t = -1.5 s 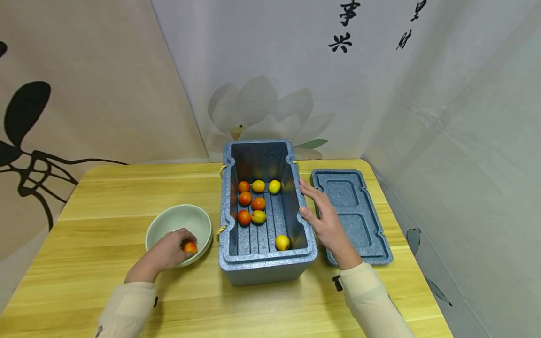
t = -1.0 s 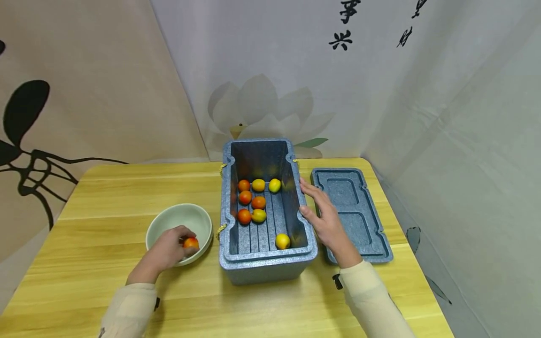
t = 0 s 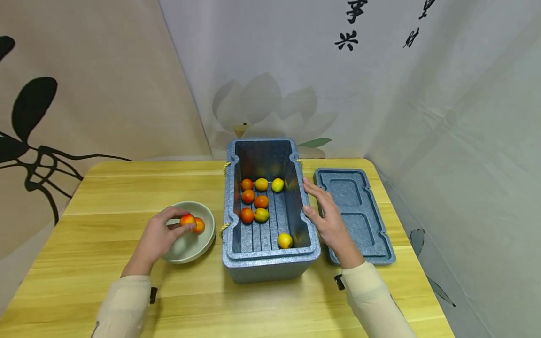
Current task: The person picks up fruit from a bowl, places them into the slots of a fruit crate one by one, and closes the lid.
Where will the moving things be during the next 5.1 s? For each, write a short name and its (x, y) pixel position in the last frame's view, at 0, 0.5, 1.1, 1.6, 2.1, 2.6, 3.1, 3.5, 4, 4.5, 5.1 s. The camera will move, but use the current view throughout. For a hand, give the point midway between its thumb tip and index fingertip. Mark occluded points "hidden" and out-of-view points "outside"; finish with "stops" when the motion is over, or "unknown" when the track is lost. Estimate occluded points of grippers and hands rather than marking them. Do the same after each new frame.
red-yellow peach: (187, 222) (183, 208) (186, 181) (201, 164) (226, 154) (247, 150) (257, 155) (262, 159) (261, 159) (261, 164) (266, 201)
left hand: (188, 221) (185, 208) (185, 181) (200, 164) (225, 155) (246, 152) (258, 157) stops

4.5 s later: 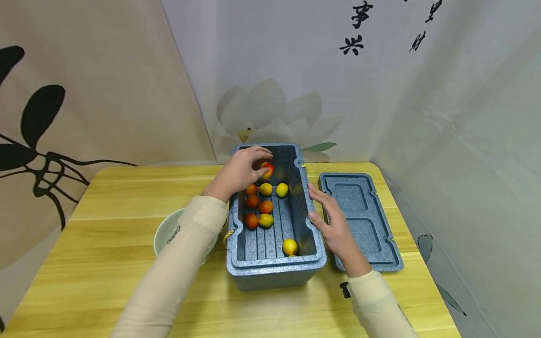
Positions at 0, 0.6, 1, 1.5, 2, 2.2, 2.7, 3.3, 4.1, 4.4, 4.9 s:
red-yellow peach: (266, 170) (271, 208) stops
left hand: (266, 164) (265, 163) (262, 163) (243, 162) (217, 162) (206, 168) (187, 190) (182, 214) (190, 233) stops

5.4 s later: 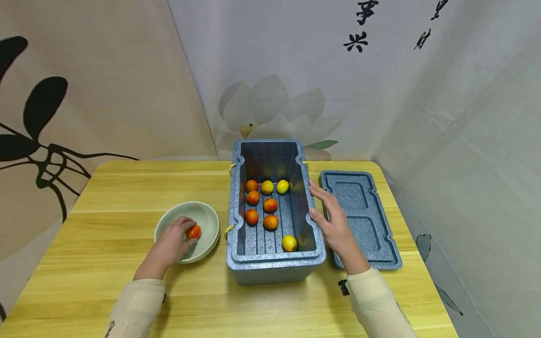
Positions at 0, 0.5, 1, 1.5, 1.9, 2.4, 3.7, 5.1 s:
small orange tangerine: (194, 232) (194, 229) (191, 219) (184, 202) (191, 188) (205, 168) (250, 150) (278, 157)
left hand: (192, 232) (193, 229) (189, 220) (182, 202) (188, 189) (203, 171) (246, 154) (274, 160)

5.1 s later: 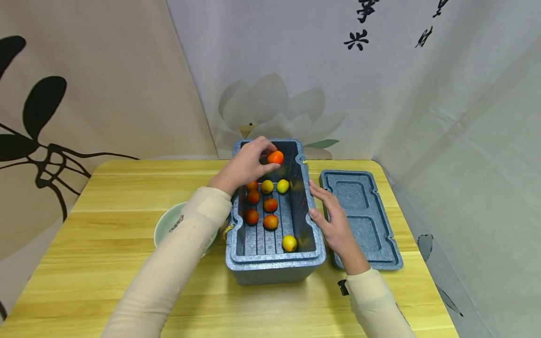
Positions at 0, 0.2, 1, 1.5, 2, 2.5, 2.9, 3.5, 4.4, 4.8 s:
small orange tangerine: (276, 158) (275, 158) (285, 211) stops
left hand: (274, 160) (273, 160) (269, 158) (262, 155) (224, 170) (204, 258) (280, 317) (357, 238) (324, 224) (327, 226)

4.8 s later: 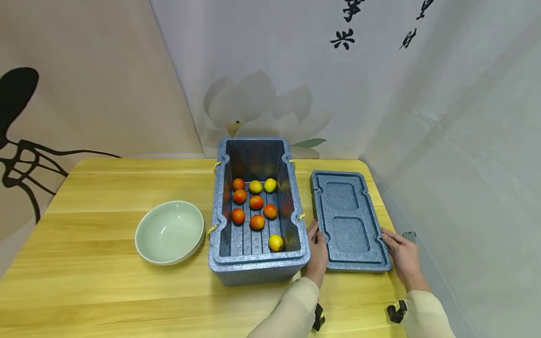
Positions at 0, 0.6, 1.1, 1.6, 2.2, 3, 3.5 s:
blue-gray foam crate lid: (349, 218) (378, 211) (399, 199) (352, 182) (282, 184) (269, 187) (272, 162)
left hand: (314, 225) (338, 221) (353, 217) (294, 209) (219, 202) (213, 203) (205, 180)
right hand: (375, 229) (412, 229) (443, 218) (399, 189) (329, 184) (307, 185) (317, 166)

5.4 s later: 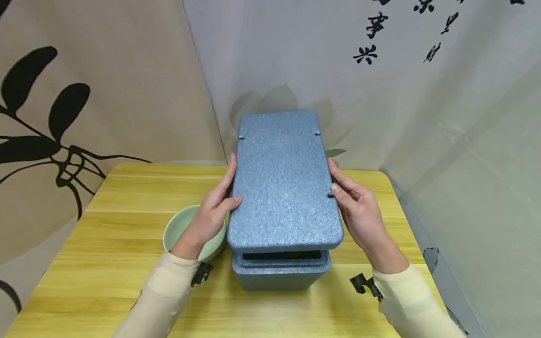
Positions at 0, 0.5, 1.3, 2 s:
blue-gray foam crate lid: (283, 172) (281, 187) (282, 188) (282, 194)
left hand: (233, 178) (237, 190) (235, 195) (236, 199)
right hand: (326, 176) (318, 190) (321, 198) (323, 202)

